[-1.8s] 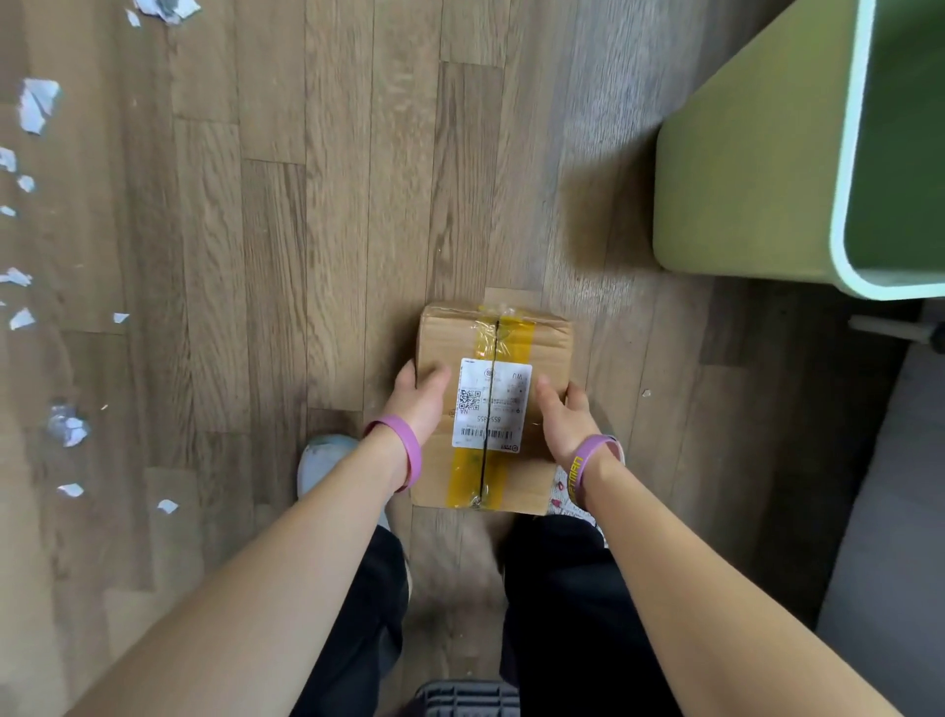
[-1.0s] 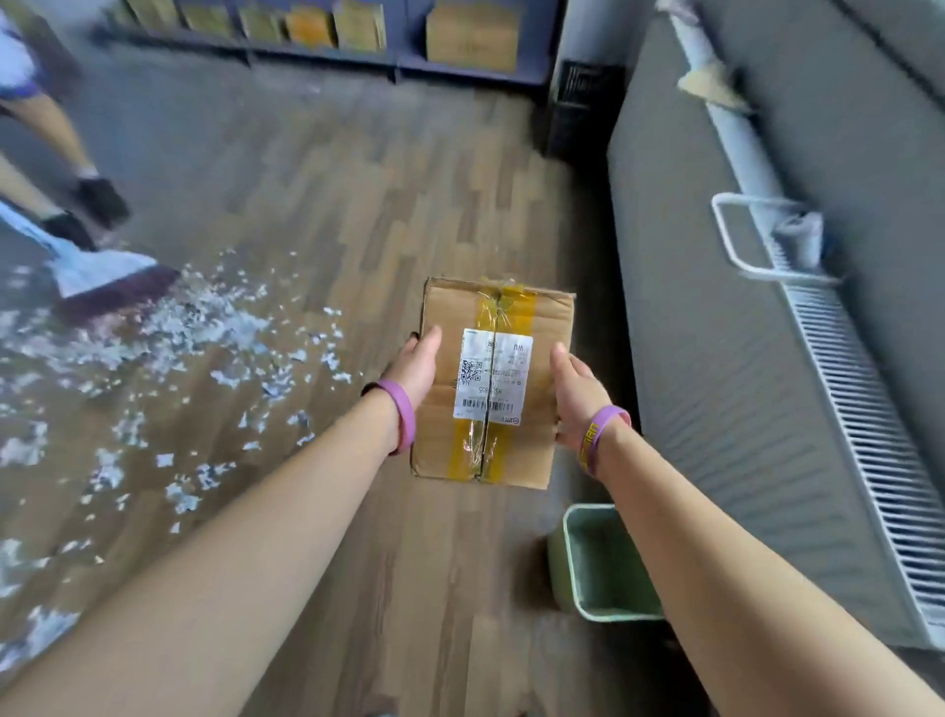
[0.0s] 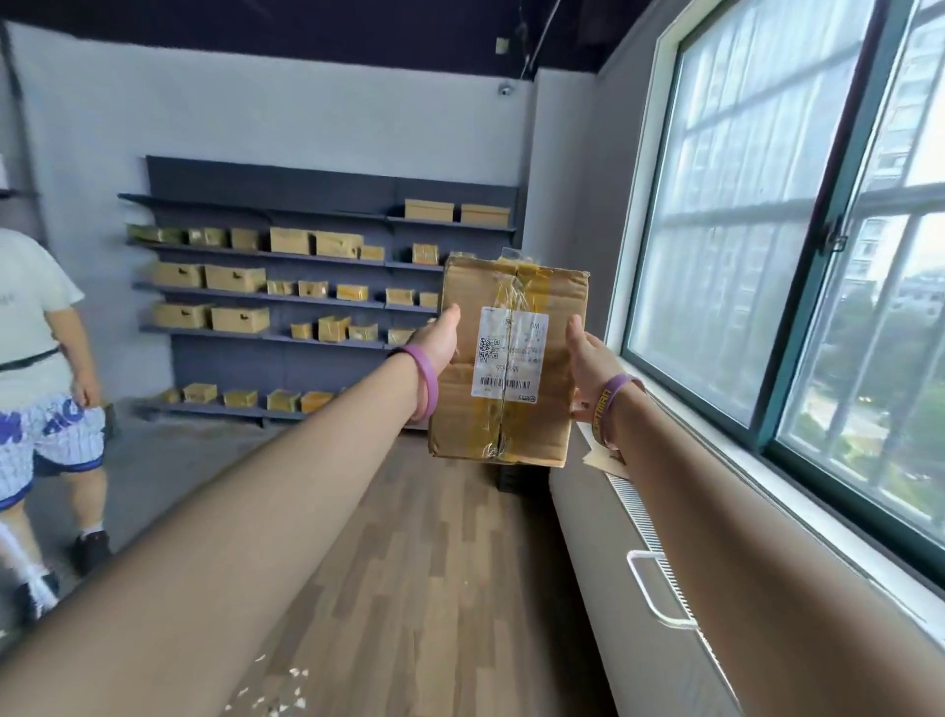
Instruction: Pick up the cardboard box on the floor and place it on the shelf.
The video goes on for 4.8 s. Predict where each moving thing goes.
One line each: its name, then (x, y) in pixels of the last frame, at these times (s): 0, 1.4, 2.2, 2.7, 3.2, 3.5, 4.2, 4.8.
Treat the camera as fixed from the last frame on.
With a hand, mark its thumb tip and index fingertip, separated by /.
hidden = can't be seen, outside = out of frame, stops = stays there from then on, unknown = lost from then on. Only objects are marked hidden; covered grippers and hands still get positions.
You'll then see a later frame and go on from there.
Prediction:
cardboard box with yellow tape: (508, 364) (500, 285) (489, 281) (490, 271) (478, 263) (478, 263) (483, 256) (497, 257)
left hand: (454, 305)/(444, 327) (475, 257)/(471, 271) (473, 260)/(470, 271) (475, 253)/(472, 262) (465, 249)/(464, 255) (465, 249)/(462, 255) (471, 246)/(474, 250) (484, 250)/(485, 250)
right hand: (571, 313)/(565, 333) (525, 263)/(524, 271) (508, 262)/(509, 269) (506, 256)/(508, 261) (491, 253)/(494, 256) (490, 251)/(493, 254) (495, 249)/(495, 249) (505, 252)/(509, 250)

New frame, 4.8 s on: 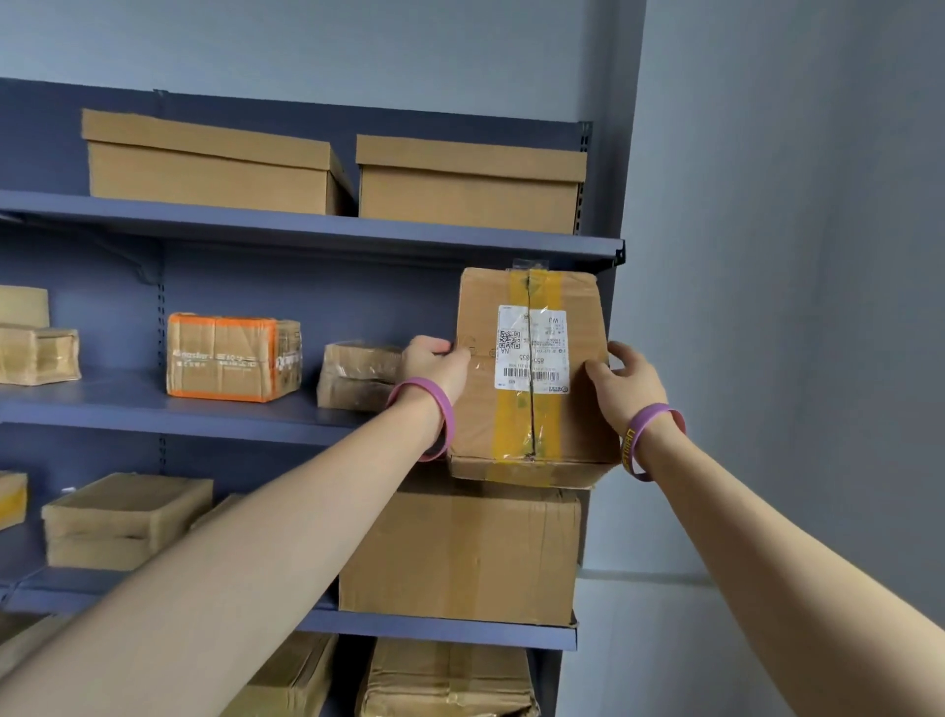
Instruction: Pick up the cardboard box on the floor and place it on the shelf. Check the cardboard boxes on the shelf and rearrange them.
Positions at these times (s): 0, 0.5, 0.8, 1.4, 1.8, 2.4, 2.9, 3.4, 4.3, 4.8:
cardboard box with yellow tape: (532, 375) (543, 423) (531, 417) (520, 399) (520, 393) (530, 394) stops
crumpled cardboard box with clear tape: (362, 378) (362, 378) (362, 378) (362, 378) (362, 378) (362, 378) (388, 383) (399, 382) (391, 367) (378, 358)
left hand: (461, 348)/(466, 348) (497, 374)/(496, 369) (512, 374)/(496, 361) (504, 373)/(501, 366) (502, 375)/(499, 363) (449, 345)/(436, 328) (361, 352)/(338, 329) (355, 366)/(317, 351) (335, 351)/(316, 345) (346, 360)/(349, 345)
right hand: (589, 356)/(605, 341) (561, 374)/(582, 366) (544, 410)/(561, 372) (546, 394)/(546, 361) (546, 394)/(541, 368) (468, 356)/(482, 332) (410, 342)/(431, 344) (438, 353)/(427, 362) (393, 356)/(401, 356) (390, 354)/(403, 360)

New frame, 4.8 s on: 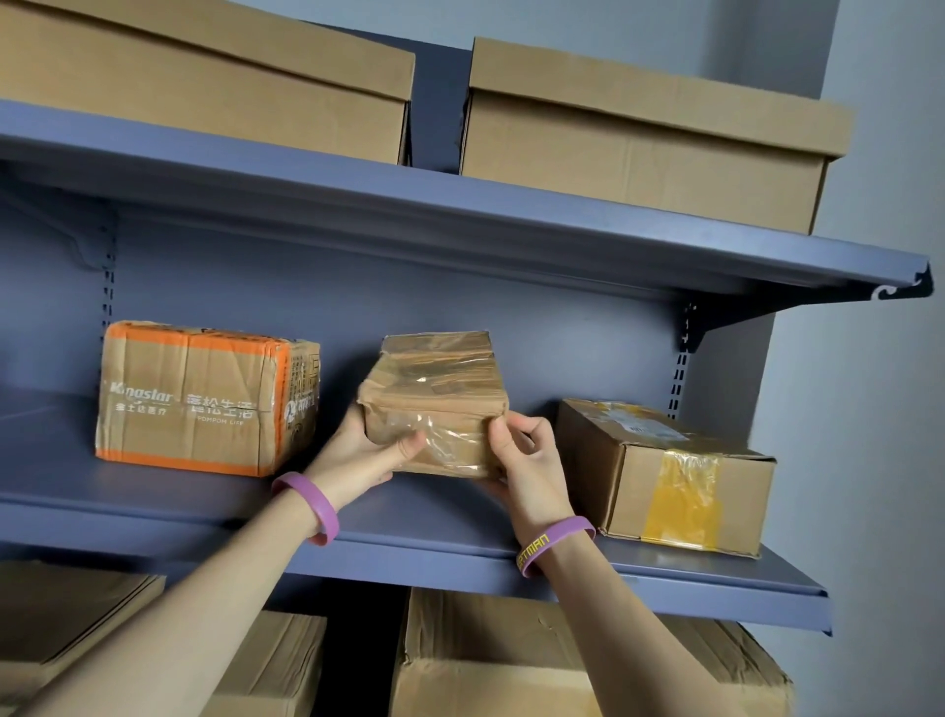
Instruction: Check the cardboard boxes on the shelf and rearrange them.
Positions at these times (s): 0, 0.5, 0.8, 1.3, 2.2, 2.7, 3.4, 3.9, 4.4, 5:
left hand: (429, 437)/(406, 392) (386, 394)/(387, 385) (362, 374)/(384, 380) (405, 418)/(395, 395) (379, 403)/(366, 387) (394, 412)/(397, 392) (357, 377)/(359, 383) (388, 400)/(388, 386) (380, 447)/(384, 393) (383, 427)/(366, 383)
right hand: (487, 417)/(493, 421) (489, 430)/(528, 416) (503, 420)/(494, 422) (532, 407)/(509, 418) (497, 431)/(491, 415) (512, 406)/(478, 424) (504, 418)/(496, 426) (533, 404)/(517, 419) (515, 403)/(512, 420) (491, 450)/(517, 400)

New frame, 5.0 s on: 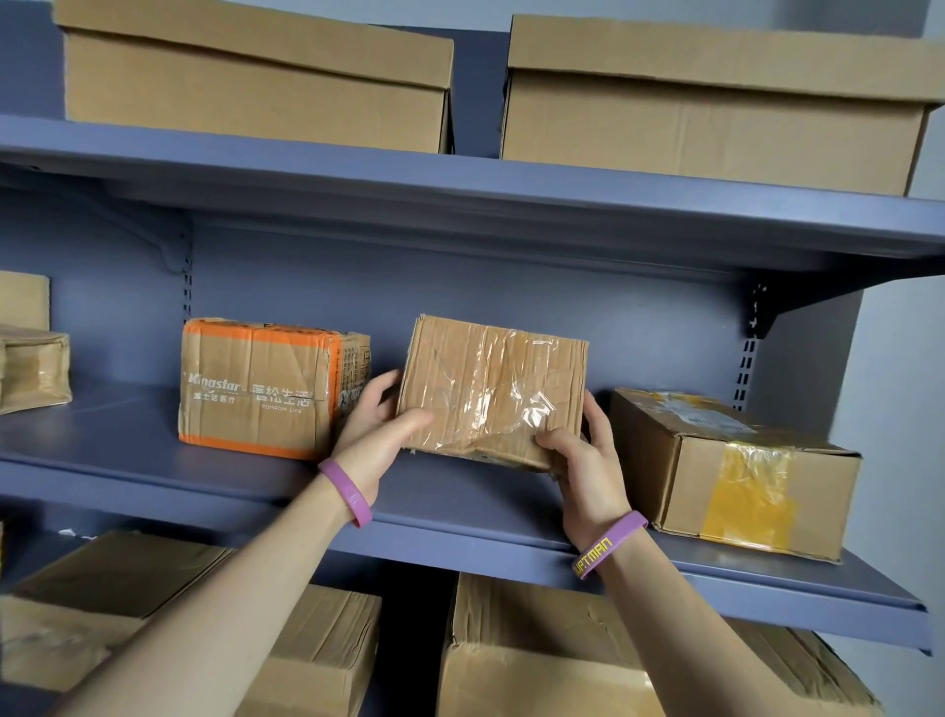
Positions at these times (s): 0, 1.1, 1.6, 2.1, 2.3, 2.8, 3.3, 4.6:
crumpled cardboard box with clear tape: (492, 393) (487, 391) (487, 410) (477, 397) (473, 393) (474, 397) (495, 395) (518, 432)
left hand: (429, 415)/(412, 373) (429, 378)/(421, 390) (430, 412)/(425, 378) (416, 384)/(400, 396) (411, 388)/(398, 389) (405, 427)/(414, 378) (422, 375)/(416, 372) (372, 376)/(356, 327)
right hand: (536, 440)/(564, 389) (545, 430)/(566, 405) (533, 424)/(574, 395) (516, 467)/(551, 397) (499, 456)/(547, 390) (526, 431)/(567, 395) (540, 407)/(569, 401) (442, 401)/(461, 353)

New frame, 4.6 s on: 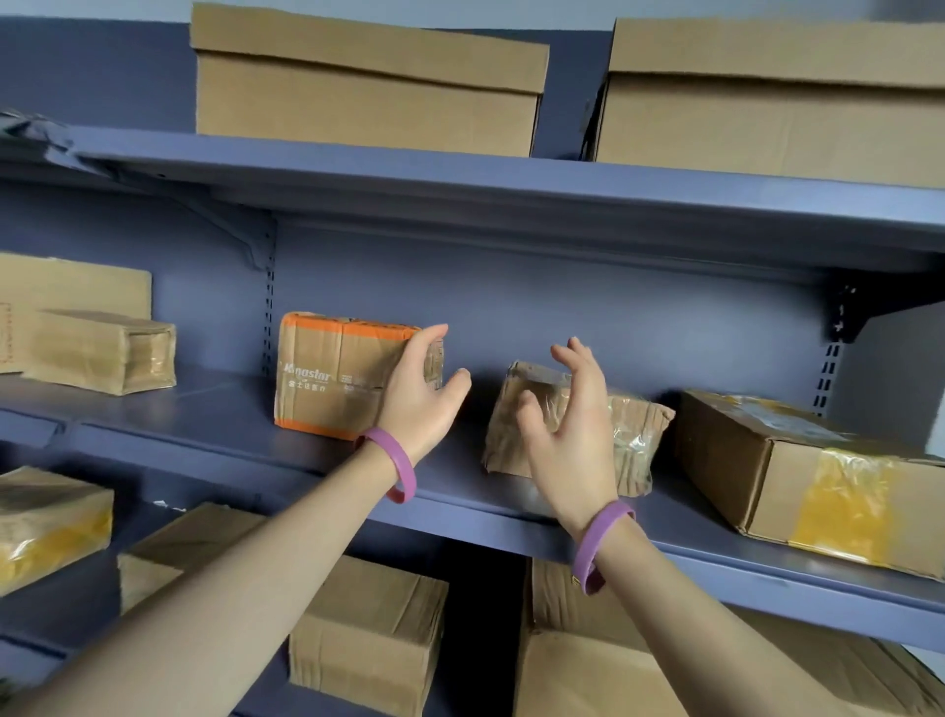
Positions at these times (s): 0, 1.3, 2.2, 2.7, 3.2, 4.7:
orange-trimmed Kingstar cardboard box: (354, 378) (351, 369) (347, 359) (302, 344) (330, 348) (322, 357)
left hand: (458, 371)/(444, 324) (312, 376)/(303, 354) (299, 355)/(292, 337) (282, 361)/(302, 345) (265, 338)/(303, 334) (281, 347)/(257, 322)
right hand: (529, 397)/(548, 351) (429, 388)/(421, 383) (359, 382)/(396, 381) (338, 376)/(370, 376) (364, 386)/(393, 370) (325, 386)/(394, 377)

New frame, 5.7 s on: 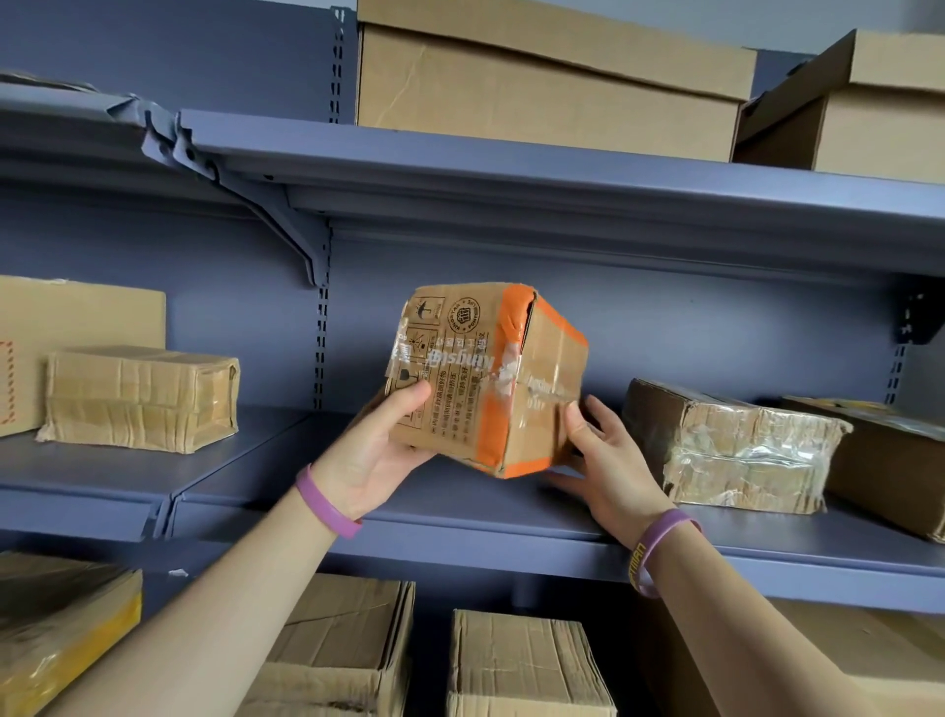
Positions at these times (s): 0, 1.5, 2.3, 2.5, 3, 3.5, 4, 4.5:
orange-trimmed Kingstar cardboard box: (487, 380) (513, 392) (490, 389) (496, 387) (504, 386) (493, 379) (493, 377) (504, 388)
left hand: (444, 385)/(457, 373) (412, 414)/(449, 366) (429, 385)/(407, 402) (429, 405)/(418, 400) (433, 399)/(431, 369) (423, 395)/(412, 401) (422, 400)/(418, 396) (417, 422)/(439, 398)
right hand: (561, 397)/(561, 394) (566, 400)/(580, 381) (539, 420)/(552, 387) (563, 399)/(563, 392) (558, 430)/(585, 373) (575, 394)/(567, 384) (576, 402)/(570, 395) (581, 401)/(581, 388)

